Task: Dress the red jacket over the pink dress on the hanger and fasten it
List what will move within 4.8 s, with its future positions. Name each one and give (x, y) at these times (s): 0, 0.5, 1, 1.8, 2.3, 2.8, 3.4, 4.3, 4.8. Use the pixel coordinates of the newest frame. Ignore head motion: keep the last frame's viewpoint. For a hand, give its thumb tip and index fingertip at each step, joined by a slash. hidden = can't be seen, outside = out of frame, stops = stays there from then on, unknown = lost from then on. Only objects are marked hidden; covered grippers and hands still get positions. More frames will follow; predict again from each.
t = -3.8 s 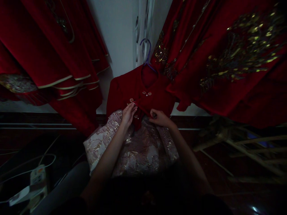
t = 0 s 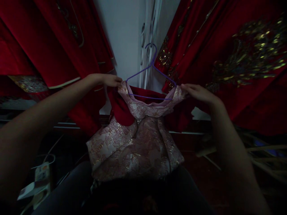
red jacket: (130, 102) (122, 114) stops
left hand: (123, 85)/(121, 86) (123, 81)/(123, 83) (119, 96)/(116, 97) (150, 110)/(151, 108) (146, 110)/(147, 109) (146, 110)/(146, 109) (146, 110)/(146, 110) (128, 97)/(128, 98) (102, 89)/(106, 89)
right hand: (182, 85)/(178, 91) (180, 87)/(176, 90) (179, 103)/(177, 105) (183, 102)/(180, 105) (185, 101)/(182, 104) (185, 101)/(182, 103) (172, 86)/(170, 89) (172, 84)/(170, 86) (174, 84)/(171, 85)

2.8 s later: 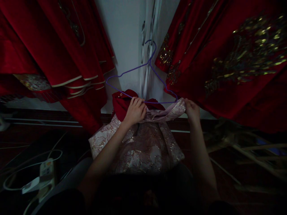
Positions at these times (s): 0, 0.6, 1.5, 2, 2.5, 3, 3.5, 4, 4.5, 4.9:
left hand: (146, 108)/(147, 107) (146, 108)/(146, 108) (129, 95)/(129, 97) (103, 87)/(107, 88) (115, 89)/(114, 89) (112, 85)/(113, 87) (113, 82)/(114, 83) (123, 77)/(124, 77) (126, 79)/(126, 81) unknown
right hand: (185, 99)/(182, 101) (172, 84)/(171, 87) (172, 82)/(170, 84) stops

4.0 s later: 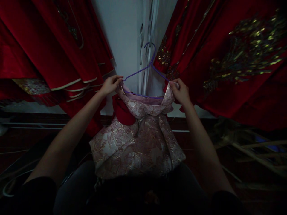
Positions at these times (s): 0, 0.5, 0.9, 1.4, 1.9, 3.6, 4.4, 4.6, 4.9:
red jacket: (123, 112) (123, 112) (122, 109) (120, 106) (130, 98) (134, 92) (134, 93) (133, 92) (137, 92)
right hand: (172, 83)/(171, 84) (173, 82)/(172, 84) (171, 82)/(171, 85) (172, 82)/(172, 85) (173, 83)/(173, 86) (156, 83)/(157, 81) (151, 92)/(150, 91) (148, 94)/(150, 93) (150, 88)/(155, 84)

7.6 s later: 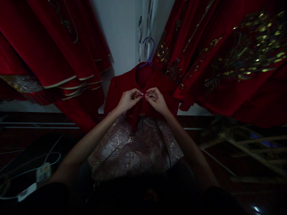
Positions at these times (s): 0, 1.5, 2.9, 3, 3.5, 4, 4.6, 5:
left hand: (142, 97)/(142, 95) (147, 100)/(146, 99) (138, 92)/(138, 94) (143, 98)/(142, 96) (146, 112)/(148, 113) (137, 106)/(137, 102) (130, 105)/(129, 102) (130, 104)/(129, 102)
right hand: (146, 97)/(148, 93) (146, 98)/(150, 93) (163, 106)/(161, 98) (161, 108)/(163, 97) (151, 114)/(152, 106) (148, 114)/(149, 112) (134, 104)/(134, 102) (132, 103)/(131, 101)

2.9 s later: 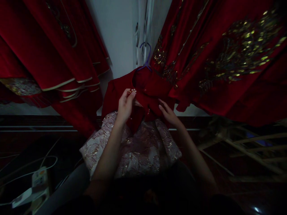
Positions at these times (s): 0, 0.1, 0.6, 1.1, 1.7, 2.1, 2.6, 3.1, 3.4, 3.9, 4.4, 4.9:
left hand: (135, 93)/(136, 95) (141, 98)/(140, 97) (144, 113)/(146, 114) (135, 107)/(135, 103) (128, 106)/(127, 103) (128, 105)/(127, 103) (127, 107)/(126, 104) (132, 125)/(134, 117) (134, 124)/(134, 115) (134, 122)/(134, 116) (132, 121)/(135, 120) (136, 121)/(135, 121)
right hand: (160, 106)/(159, 98) (158, 108)/(161, 98) (148, 114)/(150, 106) (146, 115)/(147, 112) (132, 105)/(132, 102) (130, 104)/(129, 102) (135, 109)/(133, 106) (143, 116)/(142, 112) (143, 120)/(142, 115) (143, 120)/(142, 116) (140, 120)/(142, 120) (138, 119)/(139, 119)

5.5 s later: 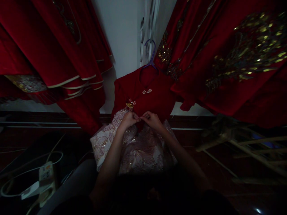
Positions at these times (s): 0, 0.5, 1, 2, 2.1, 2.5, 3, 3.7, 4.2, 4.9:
left hand: (140, 120)/(138, 120) (139, 121)/(139, 119) (140, 121)/(139, 119) (140, 122)/(138, 120) (140, 120)/(138, 119) (140, 119)/(139, 118) (141, 119)/(139, 119) (140, 120)/(140, 118) (143, 120)/(139, 118) (136, 105)/(137, 106)
right hand: (142, 117)/(142, 117) (141, 119)/(142, 118) (142, 119)/(143, 116) (143, 119)/(141, 117) (143, 119)/(141, 117) (143, 119)/(141, 117) (143, 119)/(141, 117) (143, 119)/(141, 117) (144, 118)/(141, 117) (147, 122)/(144, 120)

